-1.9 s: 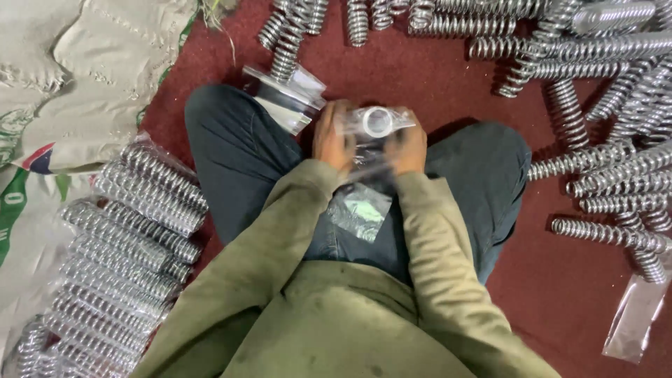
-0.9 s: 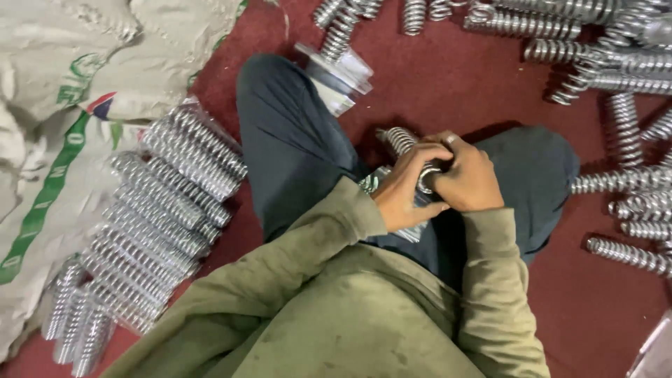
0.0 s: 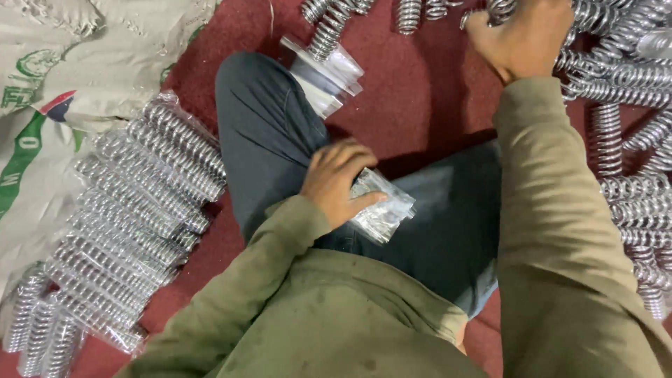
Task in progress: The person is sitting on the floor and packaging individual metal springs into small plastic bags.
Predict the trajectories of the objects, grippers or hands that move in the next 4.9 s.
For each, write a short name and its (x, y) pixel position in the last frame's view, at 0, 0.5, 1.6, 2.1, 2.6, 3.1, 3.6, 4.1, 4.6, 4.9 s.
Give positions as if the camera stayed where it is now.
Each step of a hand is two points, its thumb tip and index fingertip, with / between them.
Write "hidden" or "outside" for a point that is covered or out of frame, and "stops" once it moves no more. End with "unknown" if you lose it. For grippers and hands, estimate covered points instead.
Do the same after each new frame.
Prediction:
chrome coil spring: (502, 13) (433, 117) (433, 113) (413, 130) (408, 169) (315, 141) (151, 151) hidden hidden hidden
clear plastic bag: (380, 207) (391, 214) (442, 151) (419, 126) (423, 179) (277, 151) (102, 153) hidden hidden hidden
bunch of bagged springs: (131, 226) (131, 226) (131, 226) (131, 226) (131, 226) (131, 226) (109, 217) (130, 246) (90, 335) (87, 313)
left hand: (385, 198)/(377, 163) (361, 185)/(336, 173) (412, 97)/(404, 102) (406, 136)/(401, 103) (418, 163)/(429, 149) (324, 174)/(301, 135) (140, 164)/(124, 136) (176, 174)/(171, 176) (98, 311)/(108, 290) (104, 281)/(112, 264)
right hand: (482, 13)/outside (422, 100)/(447, 93) (453, 106)/(448, 103) (410, 142)/(419, 118) (392, 188)/(393, 187) (345, 196)/(329, 159) (172, 157)/(189, 127) (174, 204)/(187, 193) (136, 242)/(112, 218) outside

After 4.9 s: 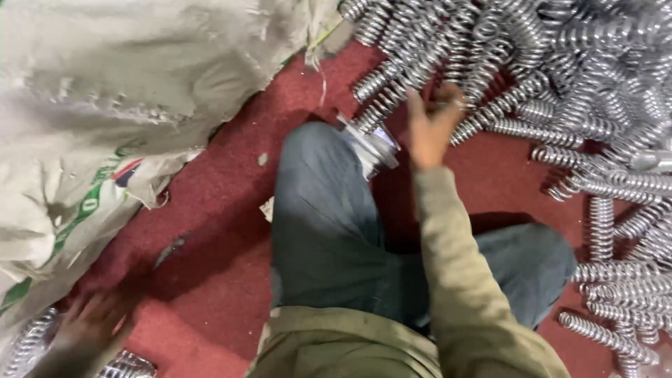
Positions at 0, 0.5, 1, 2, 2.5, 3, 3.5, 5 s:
bunch of bagged springs: (110, 365) outside stops
chrome coil spring: (394, 97) (474, 185) (492, 241) (492, 241) (475, 212) (529, 324) (374, 242) (149, 355)
clear plastic bag: hidden (367, 129) (415, 145) (453, 226) (456, 185) (475, 268) (345, 206) (146, 352)
left hand: (125, 326)/(137, 309) (361, 125)/(336, 105) (406, 131)/(413, 130) (429, 182)/(417, 187) (443, 213)/(423, 182) (476, 261)/(481, 251) (366, 248)/(332, 204) (482, 256)/(482, 251)
right hand: (413, 92)/(442, 86) (444, 188)/(474, 169) (459, 243)/(522, 212) (454, 201)/(450, 197) (432, 226)/(444, 198) (492, 302)/(479, 293) (380, 318)/(383, 277) (504, 289)/(532, 228)

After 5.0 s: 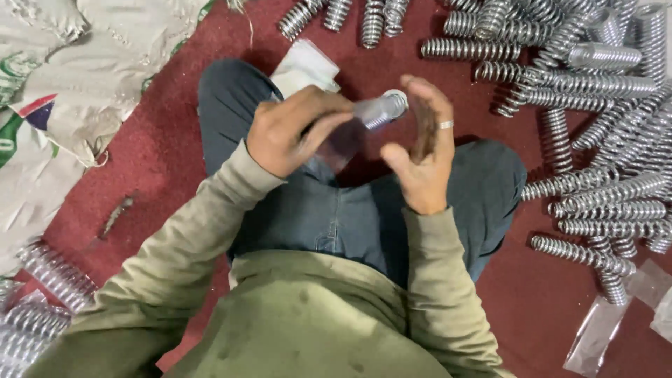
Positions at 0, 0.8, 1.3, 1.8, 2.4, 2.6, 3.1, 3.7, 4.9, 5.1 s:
chrome coil spring: (384, 108) (384, 108) (382, 108) (373, 91) (383, 155) (335, 133) (68, 255) stops
clear plastic bag: (346, 131) (377, 138) (382, 118) (374, 79) (378, 147) (332, 128) (67, 252) stops
chrome coil spring: (533, 73) (533, 73) (533, 73) (533, 73) (533, 73) (533, 73) (538, 74) (427, 71) (395, 115) (395, 115)
clear plastic bag: hidden hidden hidden hidden hidden hidden hidden (298, 78) (374, 187) (375, 197)
left hand: (354, 112)/(355, 109) (367, 104)/(366, 98) (357, 106)/(357, 102) (376, 138)/(355, 114) (407, 195)/(407, 144) (325, 175)/(303, 144) (182, 152)/(161, 140) (261, 46)/(269, 50) (381, 157)/(381, 141) (370, 154)/(373, 152)
right hand: (383, 144)/(411, 86) (397, 123)/(399, 122) (368, 108)/(381, 114) (362, 165)/(386, 113) (384, 158)/(391, 149) (346, 179)/(345, 149) (496, 98)/(550, 96) (427, 101)/(408, 60) (386, 142)/(394, 141) (394, 144)/(405, 147)

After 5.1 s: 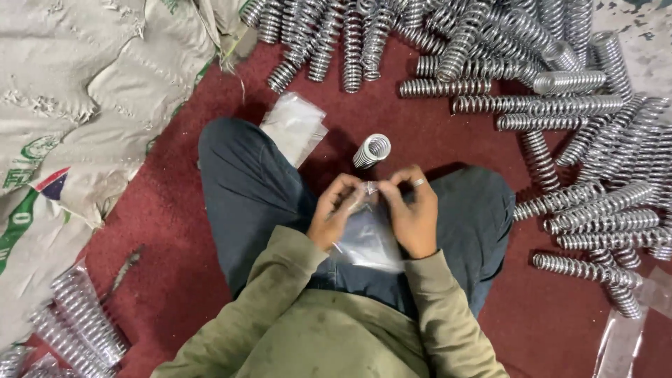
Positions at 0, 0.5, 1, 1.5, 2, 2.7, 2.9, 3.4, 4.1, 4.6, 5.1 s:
chrome coil spring: (372, 150) (372, 150) (375, 168) (351, 196) (357, 211) (79, 292) (78, 289) (91, 304) stops
clear plastic bag: (368, 231) (386, 181) (371, 162) (355, 182) (356, 206) (77, 289) (76, 287) (89, 301) stops
chrome coil spring: (462, 41) (462, 41) (462, 41) (462, 41) (462, 41) (464, 33) (470, 24) (370, 153) (372, 147) (372, 147) (360, 161)
clear plastic bag: hidden hidden hidden hidden hidden hidden hidden (293, 122) (368, 262) (373, 180) (357, 159)
left hand: (360, 189)/(364, 187) (367, 136)/(370, 146) (370, 177)/(361, 145) (377, 213)/(372, 176) (369, 243)/(342, 200) (108, 297)/(52, 311) (101, 276)/(45, 309) (263, 98)/(261, 98) (366, 204)/(367, 201) (359, 131)/(359, 138) (362, 167)/(352, 152)
right hand: (381, 180)/(392, 181) (392, 146)/(387, 148) (374, 176)/(375, 160) (360, 206)/(359, 208) (381, 225)/(367, 198) (442, 49)/(491, 42) (471, 40)/(469, 49) (345, 163)/(354, 144) (385, 195)/(391, 203) (387, 134)/(385, 133) (364, 166)/(364, 149)

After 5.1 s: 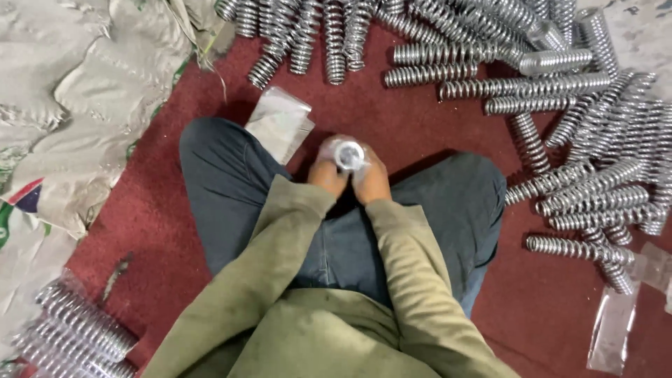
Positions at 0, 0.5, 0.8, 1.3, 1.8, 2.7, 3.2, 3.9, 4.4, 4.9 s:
chrome coil spring: (349, 156) (344, 187) (352, 192) (136, 202) (98, 275) stops
clear plastic bag: (345, 154) (344, 183) (346, 187) (131, 198) (96, 272) stops
chrome coil spring: (445, 54) (445, 54) (445, 54) (445, 54) (429, 50) (359, 149) (360, 146) (360, 146) (362, 152) (347, 184)
clear plastic bag: hidden hidden hidden hidden (281, 121) (276, 119) (350, 232) (359, 175) (352, 159) (346, 177)
left hand: (352, 162)/(341, 147) (359, 196)/(361, 156) (390, 214)/(390, 186) (170, 236)/(116, 199) (272, 119)/(239, 110) (240, 95)/(240, 92) (291, 227)/(330, 211) (347, 128)/(350, 130) (358, 166)/(350, 135) (358, 203)/(352, 171)
right hand: (353, 160)/(352, 144) (343, 200)/(345, 209) (366, 200)/(376, 165) (407, 126)/(400, 120) (436, 57)/(457, 59) (351, 168)/(383, 145) (398, 162)/(393, 175) (380, 127)/(378, 131) (362, 167)/(361, 148) (354, 188)/(366, 199)

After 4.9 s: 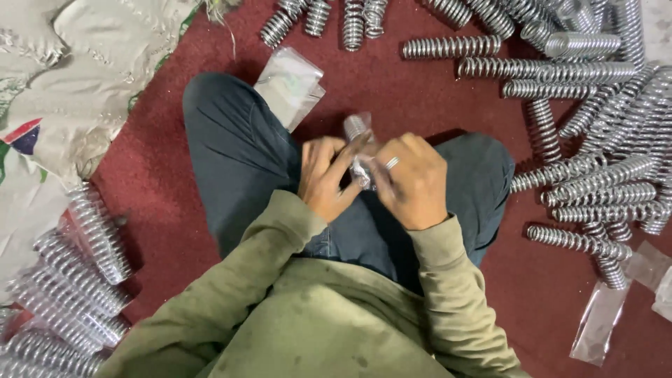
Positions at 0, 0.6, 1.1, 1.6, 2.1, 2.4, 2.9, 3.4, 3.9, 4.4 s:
chrome coil spring: (359, 152) (331, 159) (95, 230) (105, 233) stops
clear plastic bag: (359, 145) (328, 153) (92, 227) (103, 231) stops
chrome coil spring: (452, 47) (452, 47) (449, 43) (386, 96) (382, 118) (374, 117) stops
clear plastic bag: hidden hidden hidden hidden (293, 84) (305, 89) (361, 246) (310, 269) (315, 243) (365, 156)
left hand: (366, 176)/(365, 141) (308, 181)/(300, 160) (135, 236)/(79, 224) (144, 135)/(125, 123) (266, 72)/(267, 76) (294, 67)/(303, 69) (371, 206)/(374, 183) (342, 201)/(345, 212) (302, 164)/(320, 191) (360, 103)/(364, 121)
right hand: (366, 156)/(378, 169) (352, 191)/(342, 174) (425, 76)/(429, 34) (390, 93)/(399, 67) (362, 133)/(369, 114) (344, 124)/(392, 89) (389, 181)/(399, 173) (360, 214)/(362, 182) (348, 209)/(351, 212) (397, 112)/(398, 116)

